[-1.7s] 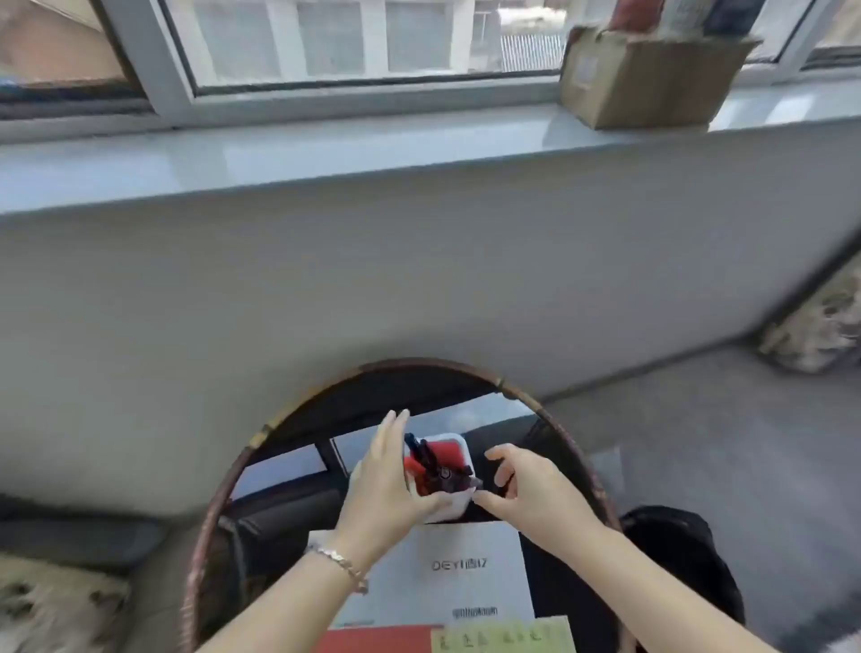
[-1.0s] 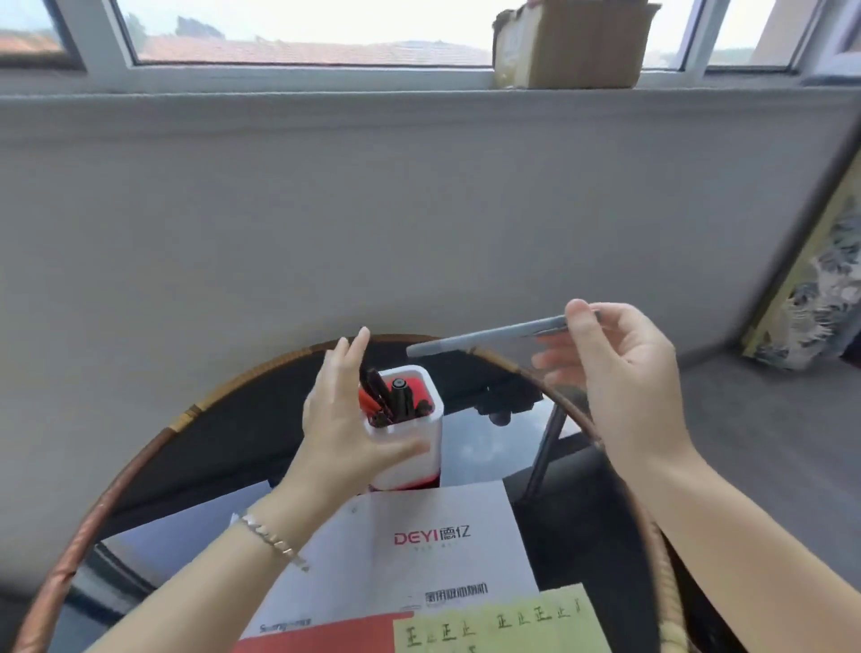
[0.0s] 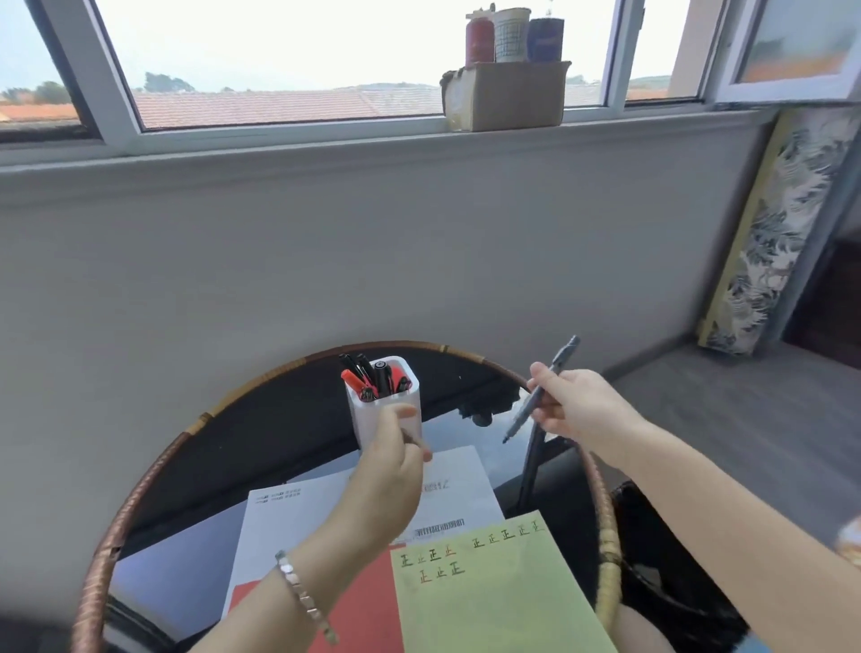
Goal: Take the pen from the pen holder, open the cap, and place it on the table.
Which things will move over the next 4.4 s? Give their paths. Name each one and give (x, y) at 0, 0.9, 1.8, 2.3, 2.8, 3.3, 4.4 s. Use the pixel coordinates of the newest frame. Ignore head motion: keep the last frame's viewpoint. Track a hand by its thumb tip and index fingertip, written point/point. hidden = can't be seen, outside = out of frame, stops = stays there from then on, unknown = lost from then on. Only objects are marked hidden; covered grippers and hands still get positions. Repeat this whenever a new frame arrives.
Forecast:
gray pen: (541, 389) (565, 461) (540, 448) stops
gray pen cap: (508, 438) (554, 454) hidden hidden hidden hidden hidden
thin black marker: hidden hidden (399, 345) (387, 387) (454, 414) (484, 408) (527, 443)
small black marker cap: hidden hidden hidden (351, 395) (411, 444) hidden (526, 459)
left hand: (412, 434)/(431, 406) (547, 438)/(542, 438) (373, 415)/(370, 374) (398, 380)/(406, 376) (426, 439)/(442, 450) (472, 435)/(475, 461) (533, 447)/(523, 446)
right hand: (526, 362)/(519, 387) (573, 438)/(569, 434) (415, 324)/(412, 326) (433, 401)/(432, 414) (440, 408)/(435, 417) (453, 422)/(445, 450) (554, 432)/(545, 434)

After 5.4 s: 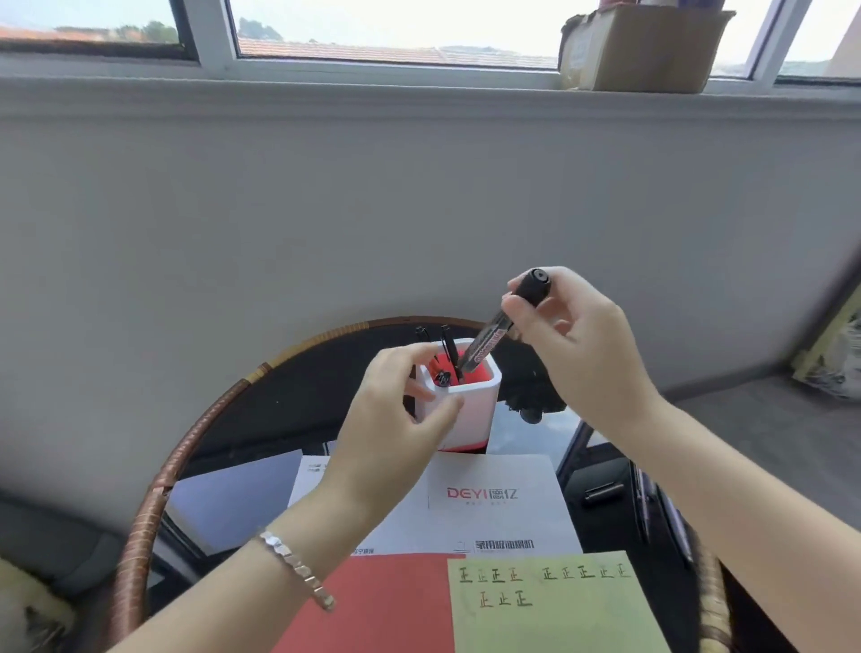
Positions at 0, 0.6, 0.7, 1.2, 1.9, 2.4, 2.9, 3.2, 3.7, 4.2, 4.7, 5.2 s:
thick black whiteboard marker: (502, 323) (505, 399) (528, 416) (579, 429) (592, 441) (588, 469) (608, 478) (612, 513) stops
thick black marker cap: (533, 287) (447, 409) (468, 427) (511, 469) (451, 462) (517, 470) (579, 486) hidden hidden hidden hidden hidden
thin black marker: hidden hidden hidden (445, 378) (445, 378) (445, 378) (445, 378) (445, 378) (455, 361) (482, 402) (550, 429) (564, 425)
left hand: (464, 389)/(459, 345) (510, 401)/(504, 389) (529, 428)/(529, 410) (549, 453)/(555, 491) (460, 457)/(462, 431) (520, 470)/(527, 458) (572, 462)/(565, 454) (458, 447)/(472, 446) (403, 422)/(416, 405) (505, 402)/(509, 401) (510, 454)/(516, 458) (530, 455)/(537, 473)
right hand: (504, 298)/(505, 299) (555, 417)/(530, 425) (570, 412)/(535, 425) (532, 424)/(542, 454) (564, 422)/(580, 393) (569, 449)/(562, 448) (599, 459)/(582, 447) (509, 402)/(498, 391) (442, 350)/(445, 353) (500, 404)/(508, 385) (538, 410)/(541, 436) (534, 423)/(519, 436)

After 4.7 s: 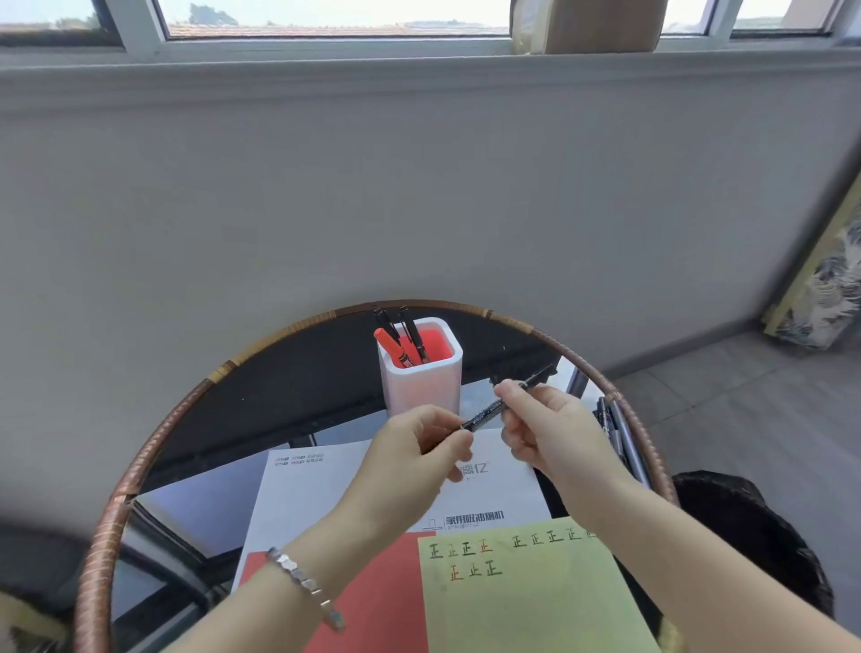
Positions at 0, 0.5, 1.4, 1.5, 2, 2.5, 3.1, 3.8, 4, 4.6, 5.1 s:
thin black marker: (503, 401) (514, 396) (530, 440) (532, 441) (521, 463) stops
small black marker cap: hidden hidden (485, 445) (505, 438) (492, 454) stops
red marker: (391, 346) (391, 346) (391, 346) (391, 346) (391, 346) (397, 332) (463, 406) (491, 385) (488, 388) (491, 387) (477, 439)
red marker cap: (385, 339) (385, 339) (385, 339) (385, 339) (385, 339) (393, 315) (438, 409) (438, 428) (439, 434) (439, 450) (383, 459)
left hand: (468, 430)/(475, 433) (484, 429)/(493, 446) (477, 441)/(481, 430) (502, 434)/(498, 430) (406, 425)/(419, 419) (338, 416)/(353, 404) (450, 413)/(459, 393) (458, 422)/(478, 444) (458, 425)/(473, 457) (450, 427)/(448, 455) (399, 441)/(398, 445)
right hand: (493, 383)/(497, 409) (487, 397)/(473, 412) (524, 413)/(514, 421) (534, 415)/(517, 421) (442, 354)/(438, 347) (394, 310)/(394, 305) (439, 416)/(431, 393) (457, 393)/(456, 419) (453, 396)/(458, 433) (468, 386)/(463, 413) (460, 424)/(468, 408)

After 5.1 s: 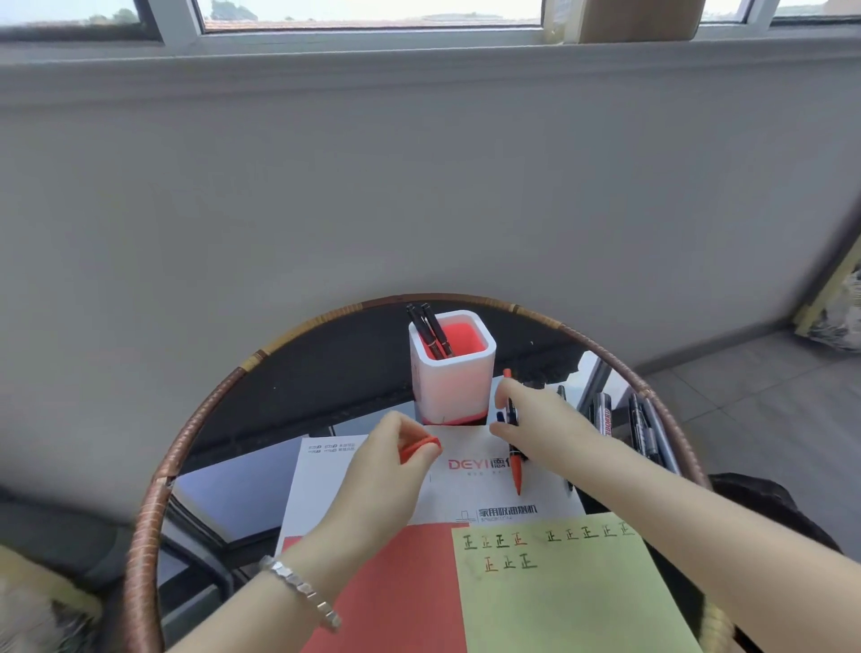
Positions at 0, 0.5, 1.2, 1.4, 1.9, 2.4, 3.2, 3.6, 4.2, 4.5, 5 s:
red marker: (513, 431) (540, 440) (533, 448) stops
red marker cap: (420, 448) (506, 433) (496, 437) stops
thin black marker: (437, 330) (437, 330) (437, 330) (434, 328) (462, 343) (519, 391) (525, 387) (504, 427) (509, 443) (516, 437) (516, 437)
small black marker cap: (430, 316) (430, 316) (430, 316) (424, 317) (427, 333) (470, 417) (422, 435) (402, 443) (438, 441) (494, 436) (500, 443)
left hand: (433, 431)/(433, 435) (505, 426)/(503, 423) (387, 392)/(402, 392) (378, 398)/(395, 392) (431, 370)/(427, 318) (477, 409)/(485, 417) (440, 417)/(454, 423) (417, 426)/(410, 432) (443, 438)/(451, 433) (492, 432)/(488, 417) (409, 419)/(419, 418)
right hand: (490, 417)/(499, 401) (536, 410)/(515, 416) (448, 340)/(444, 338) (448, 339)/(446, 337) (467, 347)/(440, 328) (502, 387)/(503, 395) (514, 374)/(506, 390) (482, 405)/(497, 408) (500, 423)/(491, 424) (524, 415)/(503, 411) (454, 316)/(451, 319)

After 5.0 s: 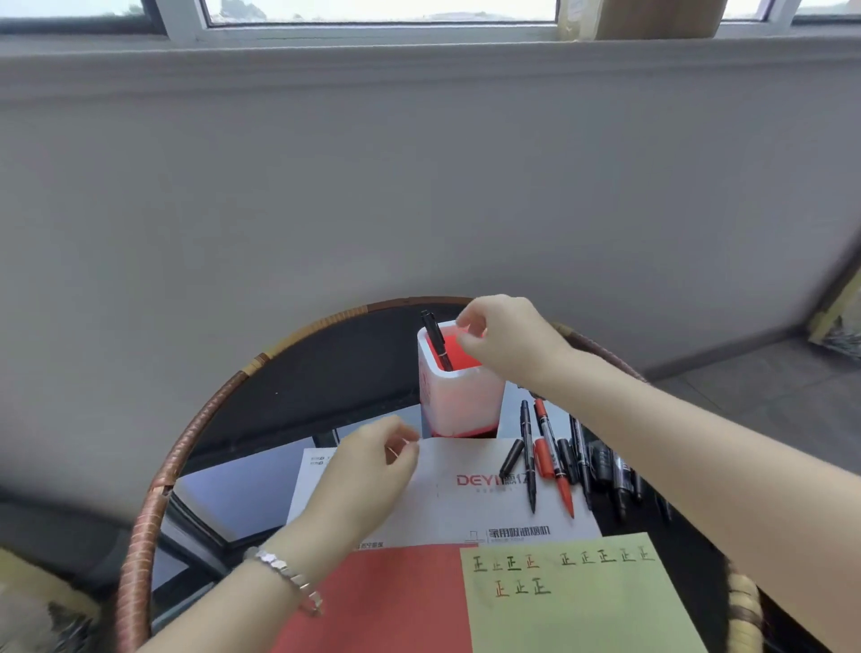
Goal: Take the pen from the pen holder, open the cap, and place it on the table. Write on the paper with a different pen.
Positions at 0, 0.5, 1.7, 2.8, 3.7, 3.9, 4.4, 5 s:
thin black marker: (437, 341) (439, 318) (586, 470) (682, 502) (646, 551) stops
small black marker cap: (432, 329) (443, 286) hidden (467, 501) stops
left hand: (414, 431)/(425, 431) (370, 411)/(389, 405) (534, 489)/(534, 512) (509, 555)/(519, 515) outside/(562, 621) stops
right hand: (464, 325)/(460, 327) (436, 307)/(446, 315) (519, 463)/(546, 485) (638, 468)/(619, 455) (576, 537)/(595, 575) (574, 537)/(596, 576) (569, 538)/(590, 567) (577, 543)/(602, 577)

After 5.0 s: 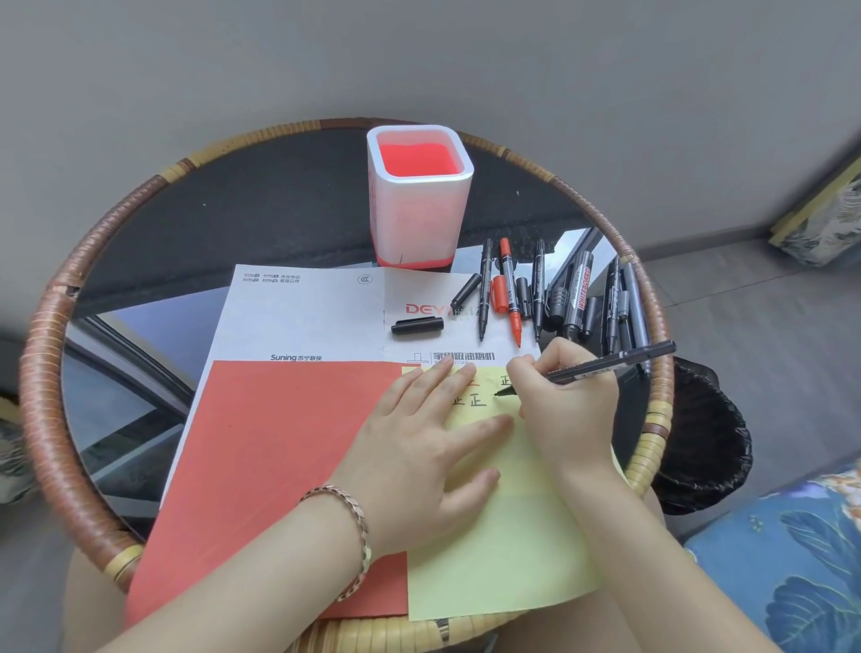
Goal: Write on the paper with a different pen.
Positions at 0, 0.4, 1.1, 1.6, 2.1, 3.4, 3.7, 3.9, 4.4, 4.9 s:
thin black marker: (484, 289) (484, 289) (484, 289) (484, 289) (484, 289) (484, 281) (514, 288) (591, 282) (615, 371) (599, 370)
thin black marker: (585, 369) (586, 369) (584, 369) (602, 369) (542, 310) (453, 307) stops
right hand: (521, 364)/(539, 391) (522, 368)/(541, 392) (519, 371)/(537, 395) (534, 366)/(554, 394) (519, 289)/(505, 284) (476, 300)/(494, 302) (509, 293)/(500, 306) (561, 321)/(544, 310) (523, 328)/(529, 358) (533, 350)/(541, 391)

